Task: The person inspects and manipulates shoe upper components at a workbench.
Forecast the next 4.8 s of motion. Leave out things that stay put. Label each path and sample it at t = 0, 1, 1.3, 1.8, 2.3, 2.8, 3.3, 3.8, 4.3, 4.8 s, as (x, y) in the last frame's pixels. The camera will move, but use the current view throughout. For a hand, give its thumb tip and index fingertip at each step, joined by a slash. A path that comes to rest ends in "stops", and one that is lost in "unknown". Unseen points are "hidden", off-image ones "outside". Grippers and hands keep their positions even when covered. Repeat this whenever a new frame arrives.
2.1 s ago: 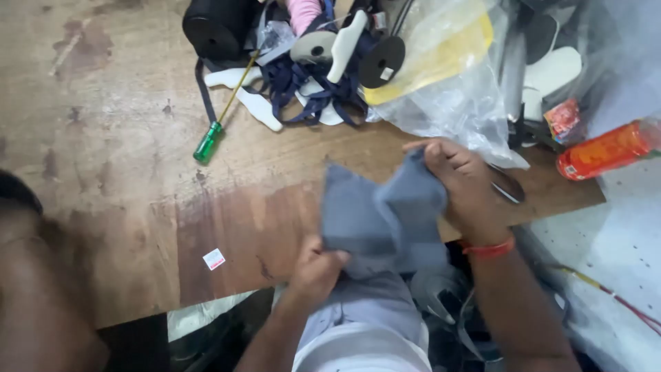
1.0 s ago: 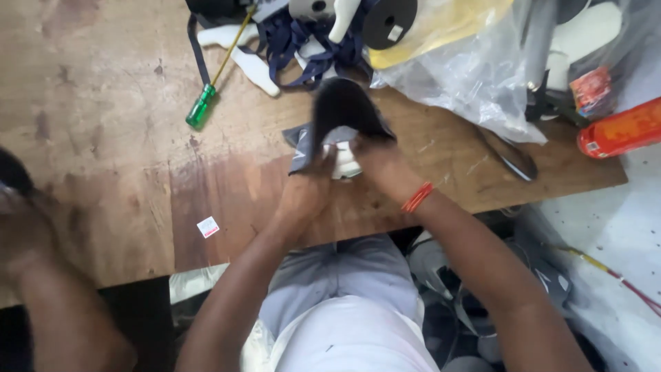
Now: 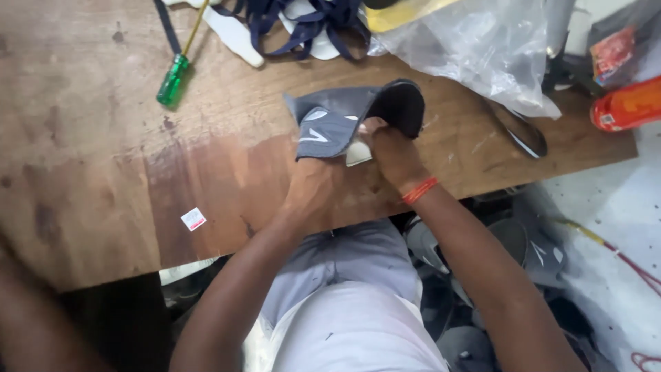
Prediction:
grey shoe upper with white logo: (356, 116) (353, 78) (363, 83) (352, 122) (350, 119) (369, 115) (346, 89) (339, 116) (337, 121) (351, 123)
left hand: (339, 166)/(342, 142) (354, 154)/(343, 123) (353, 157)/(345, 124) (349, 142)/(349, 119) (355, 151)/(347, 113) (346, 126)/(343, 110) (326, 133)/(333, 129) (335, 151)/(336, 131) (334, 119)/(325, 105) (330, 159)/(339, 130)
right hand: (363, 135)/(368, 134) (351, 112)/(347, 108) (347, 112)/(346, 99) (341, 128)/(337, 114) (351, 139)/(343, 115) (359, 139)/(357, 126) (363, 148)/(353, 132) (354, 157)/(345, 126) (357, 155)/(346, 131) (370, 168)/(359, 128)

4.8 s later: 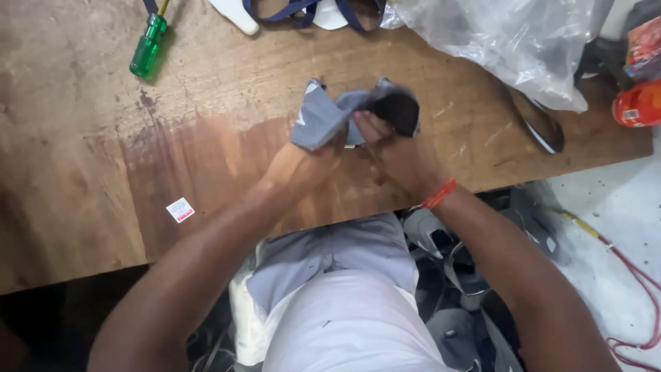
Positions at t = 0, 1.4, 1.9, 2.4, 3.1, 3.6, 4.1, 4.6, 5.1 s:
grey shoe upper with white logo: (351, 112) (372, 126) (310, 112) (304, 119) (322, 126) (312, 120) (315, 125) (316, 130) (330, 131)
left hand: (329, 151)/(339, 119) (359, 179)/(364, 154) (328, 121)/(325, 94) (312, 126)/(315, 106) (332, 126)/(333, 102) (335, 106)/(332, 83) (322, 131)/(327, 107) (316, 134)/(317, 116) (326, 153)/(331, 131)
right hand: (371, 160)/(360, 116) (354, 141)/(344, 110) (339, 135)/(342, 126) (352, 137)/(347, 122) (356, 135)/(358, 124) (359, 133)/(355, 124) (344, 152)/(348, 137) (335, 180)/(341, 137) (348, 154)/(340, 127)

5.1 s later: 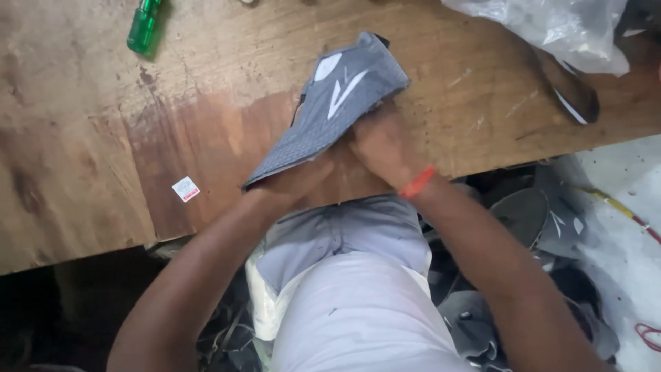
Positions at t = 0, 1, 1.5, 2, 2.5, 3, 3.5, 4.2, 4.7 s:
grey shoe upper with white logo: (333, 107) (303, 106) (343, 82) (354, 94) (362, 92) (360, 91) (362, 93) (352, 98) (368, 78)
left hand: (329, 131)/(334, 107) (344, 123)/(348, 97) (314, 121)/(319, 89) (311, 119)/(315, 104) (322, 113)/(333, 96) (313, 127)/(319, 98) (325, 149)/(325, 139) (340, 150)/(328, 108) (351, 179)/(348, 130)
right hand: (352, 132)/(343, 103) (358, 107)/(343, 72) (337, 126)/(314, 102) (345, 112)/(339, 95) (331, 104)/(337, 73) (339, 105)/(343, 75) (347, 107)/(340, 83) (355, 141)/(338, 125) (370, 92)/(352, 69)

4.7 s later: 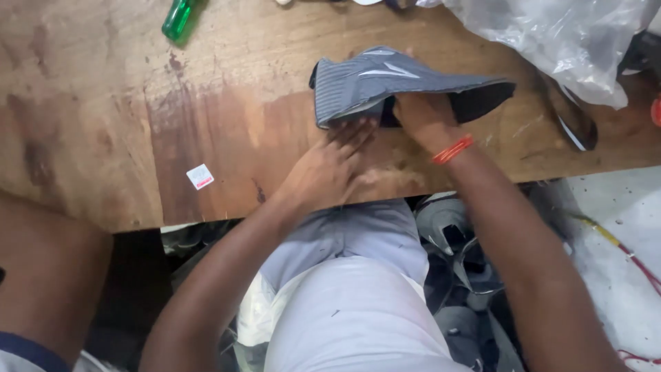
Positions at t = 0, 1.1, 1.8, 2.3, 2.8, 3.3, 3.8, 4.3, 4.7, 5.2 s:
grey shoe upper with white logo: (395, 85) (608, 356) (608, 356) (608, 356) (608, 356) (608, 356) (608, 356) (608, 356) hidden hidden
right hand: (396, 98)/(382, 75) (309, 185)/(302, 177) (323, 185)/(314, 177) (321, 187)/(310, 180) (348, 172)/(340, 163) (430, 146)/(437, 121) (431, 141)/(436, 121) (428, 145)/(435, 120) (415, 108)/(434, 69) (418, 85)/(439, 52)

